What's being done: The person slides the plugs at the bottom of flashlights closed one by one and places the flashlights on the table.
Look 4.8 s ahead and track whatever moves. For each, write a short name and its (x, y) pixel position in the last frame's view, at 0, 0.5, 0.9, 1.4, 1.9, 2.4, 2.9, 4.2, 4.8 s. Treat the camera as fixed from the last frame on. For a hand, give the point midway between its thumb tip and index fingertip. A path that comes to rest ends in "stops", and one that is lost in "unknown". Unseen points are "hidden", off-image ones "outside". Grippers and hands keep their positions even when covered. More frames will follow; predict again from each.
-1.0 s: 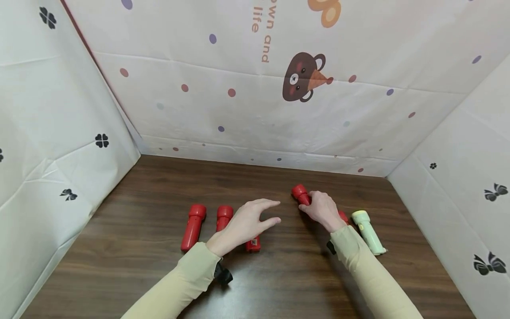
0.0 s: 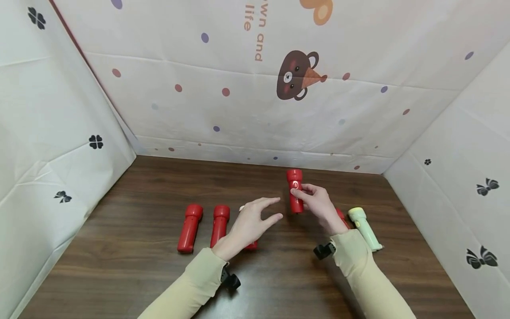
red flashlight: (296, 191) (291, 187) (291, 187) (290, 192) (287, 196) (285, 196) stops
left hand: (283, 209) (286, 208) (287, 211) (287, 216) (287, 220) (285, 221) stops
right hand: (296, 189) (292, 186) (292, 186) (291, 190) (290, 193) (288, 195) stops

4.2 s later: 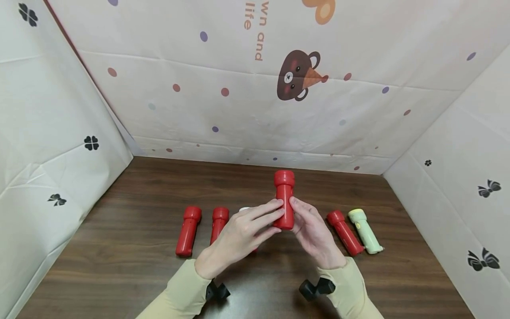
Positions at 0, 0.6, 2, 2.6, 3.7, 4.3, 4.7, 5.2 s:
red flashlight: (284, 200) (284, 201) (283, 201) (283, 201) (282, 202) (283, 201) (282, 202) (274, 207)
left hand: (284, 224) (285, 226) (287, 227) (288, 228) (287, 228) (287, 226) (280, 217) (270, 200)
right hand: (288, 200) (287, 201) (286, 202) (287, 203) (285, 204) (286, 203) (285, 204) (276, 207)

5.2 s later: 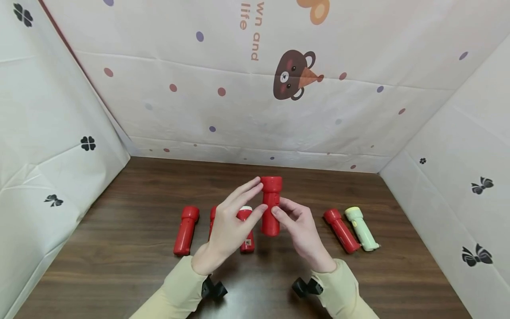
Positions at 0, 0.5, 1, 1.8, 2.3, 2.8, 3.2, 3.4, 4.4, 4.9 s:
red flashlight: (271, 206) (269, 208) (273, 206) (277, 208) (275, 213) (275, 218) (275, 222) (274, 222) stops
left hand: (266, 198) (270, 190) (277, 188) (277, 191) (274, 198) (273, 204) (273, 209) (273, 211) (272, 214) (271, 215)
right hand: (273, 206) (271, 207) (274, 206) (279, 208) (275, 214) (275, 220) (275, 223) (276, 224) (273, 229) (273, 231)

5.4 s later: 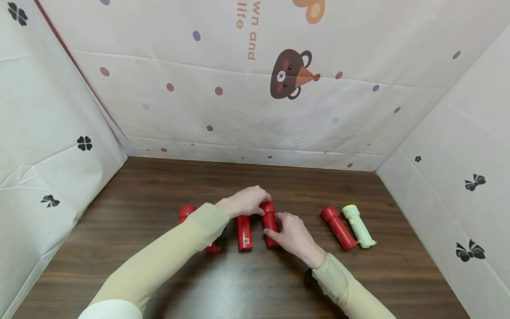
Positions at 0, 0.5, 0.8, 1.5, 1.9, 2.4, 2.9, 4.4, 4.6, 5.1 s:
red flashlight: (339, 228) (339, 228) (339, 228) (339, 228) (339, 228) (339, 228) (339, 228) (336, 227) (333, 224) (323, 213)
left hand: (269, 213) (269, 213) (268, 213) (273, 209) (278, 209) (282, 210) (288, 214) (306, 224) (308, 225) (311, 226)
right hand: (270, 229) (270, 231) (270, 231) (276, 224) (288, 222) (314, 217) (333, 218) (337, 227) (334, 223) (323, 210)

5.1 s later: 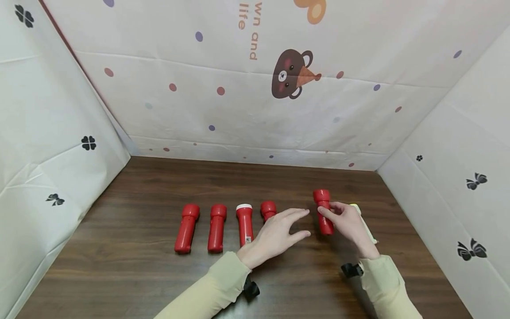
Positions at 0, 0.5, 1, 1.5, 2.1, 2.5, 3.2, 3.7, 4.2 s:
red flashlight: (324, 212) (317, 206) (315, 201) (312, 200) (302, 202) (301, 201) stops
left hand: (312, 224) (314, 223) (311, 222) (308, 223) (299, 225) (296, 226) stops
right hand: (324, 209) (318, 201) (318, 198) (314, 198) (307, 200) (306, 201) (303, 202) stops

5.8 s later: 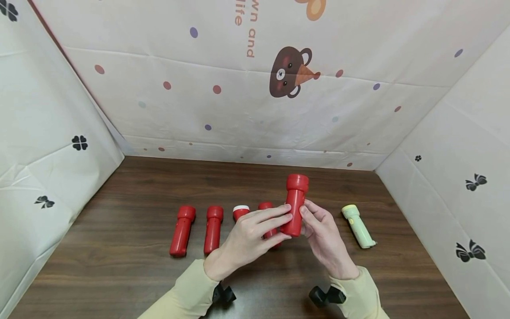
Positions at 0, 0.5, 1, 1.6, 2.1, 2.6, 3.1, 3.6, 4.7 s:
red flashlight: (294, 206) (294, 206) (293, 206) (292, 206) (294, 206) (295, 207) (296, 209) (297, 212) (302, 213)
left hand: (293, 229) (294, 229) (294, 229) (295, 229) (295, 231) (293, 226) (291, 205) (300, 195) (302, 196)

